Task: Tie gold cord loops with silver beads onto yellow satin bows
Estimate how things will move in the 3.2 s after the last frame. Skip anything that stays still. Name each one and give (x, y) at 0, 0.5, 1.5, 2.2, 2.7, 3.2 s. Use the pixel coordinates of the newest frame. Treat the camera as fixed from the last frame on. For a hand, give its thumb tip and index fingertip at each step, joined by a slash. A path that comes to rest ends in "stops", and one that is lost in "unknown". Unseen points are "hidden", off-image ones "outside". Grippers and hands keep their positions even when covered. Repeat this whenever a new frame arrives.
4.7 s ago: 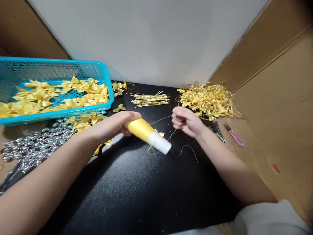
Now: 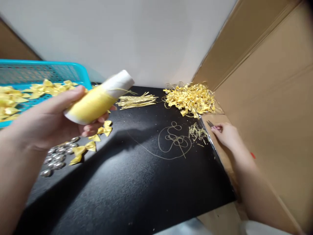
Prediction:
yellow thread spool: (99, 99) (107, 106) (109, 110) (133, 120) (233, 113) (232, 113)
pink thread snips: (215, 127) (184, 123) (126, 118) (174, 104) (252, 96) (269, 96)
left hand: (92, 91)/(109, 109) (99, 94)/(108, 115) (102, 98)/(109, 122) (130, 115)/(132, 132) (144, 128)/(141, 120) (150, 153)/(151, 144)
right hand: (211, 128)/(212, 129) (181, 122)/(181, 128) (126, 116)/(136, 124) (156, 117)/(170, 114) (232, 107)/(251, 103) (242, 99)/(247, 103)

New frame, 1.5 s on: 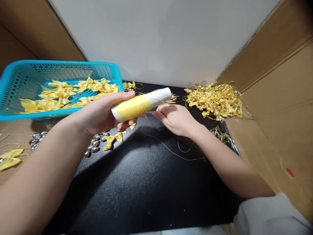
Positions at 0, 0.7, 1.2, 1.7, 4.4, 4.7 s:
yellow thread spool: (142, 104) (162, 115) (271, 118) (269, 118) hidden hidden
length of thin yellow thread: (185, 148) (185, 148) (185, 148) (185, 148) (190, 120) (198, 34)
pink thread snips: (153, 114) (204, 102) (302, 100) outside (253, 128) (253, 128)
left hand: (138, 93)/(140, 115) (160, 111)/(158, 127) (170, 125)/(165, 117) (171, 150)/(172, 142) (208, 54)/(204, 75) (176, 55)/(165, 72)
right hand: (153, 111)/(159, 120) (185, 115)/(196, 113) (269, 112)/(300, 108) (288, 102)/(294, 107) (194, 35)/(207, 55) (227, 3)/(233, 28)

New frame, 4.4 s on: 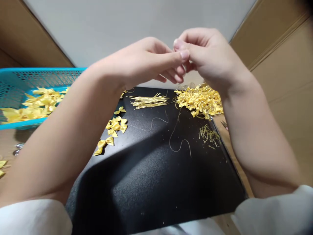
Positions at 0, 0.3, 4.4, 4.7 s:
length of thin yellow thread: (176, 121) (175, 45) hidden hidden
left hand: (182, 62)/(182, 80) (157, 62)/(146, 79) unknown
right hand: (168, 46)/(181, 63) (193, 19)/(199, 41) unknown

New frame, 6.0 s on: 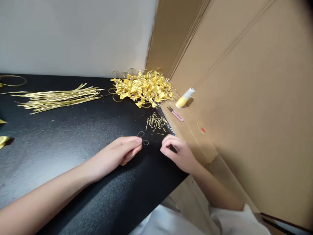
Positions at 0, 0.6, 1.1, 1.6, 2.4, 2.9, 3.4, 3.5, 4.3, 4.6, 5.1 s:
length of thin yellow thread: (142, 139) (137, 138) (138, 138) (137, 137) (135, 138) (115, 149) stops
red needle threader with needle: (203, 130) (205, 130) (205, 130) (211, 129) (173, 131) (120, 132) (119, 136) (117, 134) (117, 137) stops
left hand: (144, 138)/(131, 154) (134, 141)/(125, 157) (135, 141)/(124, 156) (135, 142)/(137, 156) (133, 141)/(132, 124) (110, 144)/(113, 148) (106, 145)/(111, 147) (106, 145)/(111, 147) (111, 146)/(111, 153) stops
right hand: (162, 144)/(165, 149) (205, 132)/(203, 131) (204, 132)/(202, 132) (204, 129)/(204, 128) (161, 132)/(162, 135) (104, 137)/(107, 138) (117, 131)/(112, 131) (115, 133)/(116, 134) (118, 137)/(122, 140) stops

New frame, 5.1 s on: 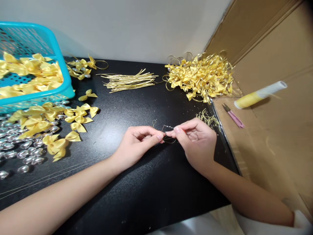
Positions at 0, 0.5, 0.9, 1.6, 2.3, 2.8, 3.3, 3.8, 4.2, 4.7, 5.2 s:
red needle threader with needle: (174, 129) (174, 129) (173, 129) (170, 129) (179, 121) (185, 123) (190, 121) (186, 126) (183, 125) (173, 128) (172, 129)
left hand: (165, 137)/(164, 142) (165, 136)/(164, 142) (165, 137)/(163, 143) (165, 139)/(164, 145) (157, 133)/(161, 145) (160, 137)/(150, 152) (166, 153)/(159, 151) (173, 142)/(174, 135) (164, 136)/(163, 144) (162, 130)/(163, 134) (161, 131)/(164, 134)
right hand: (173, 129)/(177, 133) (173, 129)/(177, 133) (172, 129)/(177, 133) (170, 130)/(172, 134) (178, 120)/(179, 124) (185, 118)/(185, 127) (191, 114)/(190, 122) (188, 121)/(187, 128) (184, 121)/(183, 127) (172, 127)/(175, 131) (172, 127)/(174, 132)

